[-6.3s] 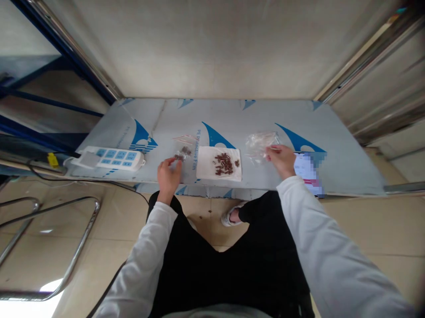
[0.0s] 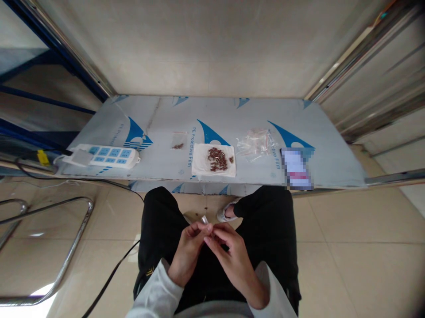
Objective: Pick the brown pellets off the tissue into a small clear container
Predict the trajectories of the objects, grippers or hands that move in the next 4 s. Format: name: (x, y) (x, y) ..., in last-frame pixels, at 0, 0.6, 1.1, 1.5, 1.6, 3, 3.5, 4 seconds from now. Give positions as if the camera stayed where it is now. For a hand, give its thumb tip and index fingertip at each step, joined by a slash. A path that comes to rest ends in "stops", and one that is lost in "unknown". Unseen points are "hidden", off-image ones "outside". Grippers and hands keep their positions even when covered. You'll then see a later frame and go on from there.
small clear zip bag: (206, 223) (207, 223) (208, 217) (210, 201) (210, 199) (221, 159) (253, 145) hidden
left hand: (213, 226)/(212, 233) (214, 223)/(213, 229) (217, 226)/(215, 234) (196, 196)/(215, 194) (193, 184)/(210, 183) (195, 136)/(201, 138) (178, 145)/(173, 145) (175, 147)/(170, 147)
right hand: (207, 238)/(203, 236) (215, 228)/(210, 230) (218, 225)/(211, 216) (214, 213)/(212, 199) (212, 208)/(210, 196) (224, 175)/(228, 166) (261, 141)/(265, 141) (250, 157)/(249, 152)

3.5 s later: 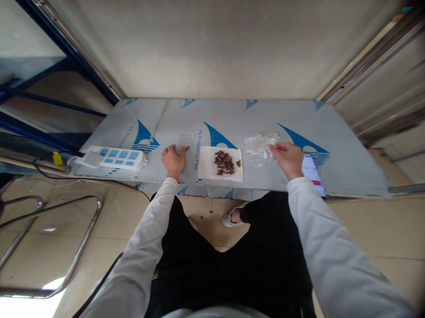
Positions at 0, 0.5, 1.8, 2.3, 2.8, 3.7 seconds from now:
small clear zip bag: (184, 145) (188, 148) (226, 294) (206, 307) (214, 284) (224, 174)
left hand: (184, 148)/(179, 147) (181, 150)/(176, 149) (234, 300)/(232, 284) outside/(211, 304) unknown
right hand: (270, 145)/(274, 145) (259, 162)/(258, 156) (243, 303)/(221, 285) outside/(205, 297) (215, 259)/(214, 266) (227, 182)/(226, 174)

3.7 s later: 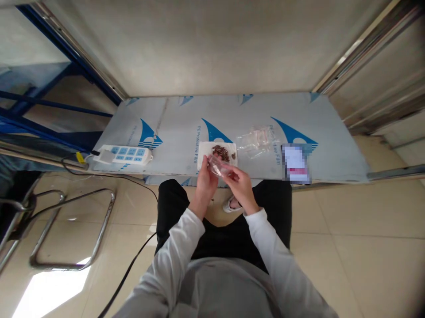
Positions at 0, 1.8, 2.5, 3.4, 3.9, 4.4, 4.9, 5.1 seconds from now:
bunch of empty clear plastic bags: (258, 141) (258, 141) (257, 140) (199, 126) (170, 155) (175, 154) (173, 145) (173, 145)
left hand: (206, 155)/(214, 155) (234, 144)/(233, 143) (209, 187)/(210, 185) (178, 215)/(181, 212) (166, 210)/(170, 206) (188, 149)/(181, 139) (173, 151)/(172, 147) (168, 149)/(170, 145)

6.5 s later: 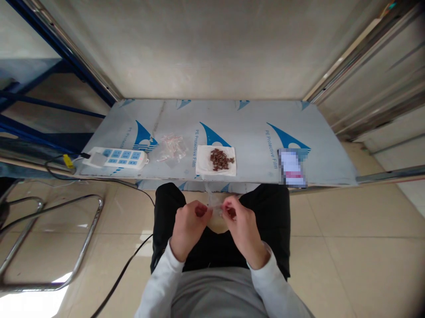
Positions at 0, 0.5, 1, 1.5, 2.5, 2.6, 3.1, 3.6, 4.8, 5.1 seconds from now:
small clear zip bag: (215, 205) (228, 202) (225, 211) (221, 211) (212, 177) (213, 176) (210, 178) (211, 179) (201, 187) (210, 182)
left hand: (213, 209)/(210, 215) (220, 225)/(211, 206) (234, 228)/(232, 195) (233, 217)/(230, 200) (217, 178)/(214, 168) (217, 177)/(214, 167) (220, 179)/(216, 167) (219, 175)/(213, 166) (210, 184)/(203, 176) (218, 181)/(212, 172)
right hand: (223, 209)/(218, 208) (233, 203)/(222, 199) (225, 215)/(225, 223) (230, 210)/(226, 212) (223, 160)/(220, 163) (223, 159)/(221, 162) (214, 173)/(211, 171) (222, 164)/(220, 164) (228, 168)/(225, 167) (218, 170)/(217, 169)

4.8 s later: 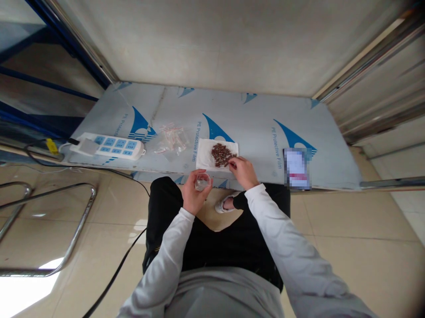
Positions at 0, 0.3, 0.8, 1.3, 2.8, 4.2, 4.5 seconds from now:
small clear zip bag: (201, 184) (211, 178) (209, 179) (209, 178) (211, 180) stops
left hand: (211, 181)/(204, 172) (219, 179)/(214, 168) (219, 177)/(214, 167) (219, 176)/(214, 166) (222, 180)/(218, 169) (220, 177)/(216, 168) (225, 180)/(221, 170)
right hand: (230, 164)/(227, 163) (221, 167)/(220, 166) (232, 163)/(231, 161) (233, 164)/(231, 162) (218, 175)/(215, 173) (233, 165)/(231, 163) (220, 179)/(215, 179)

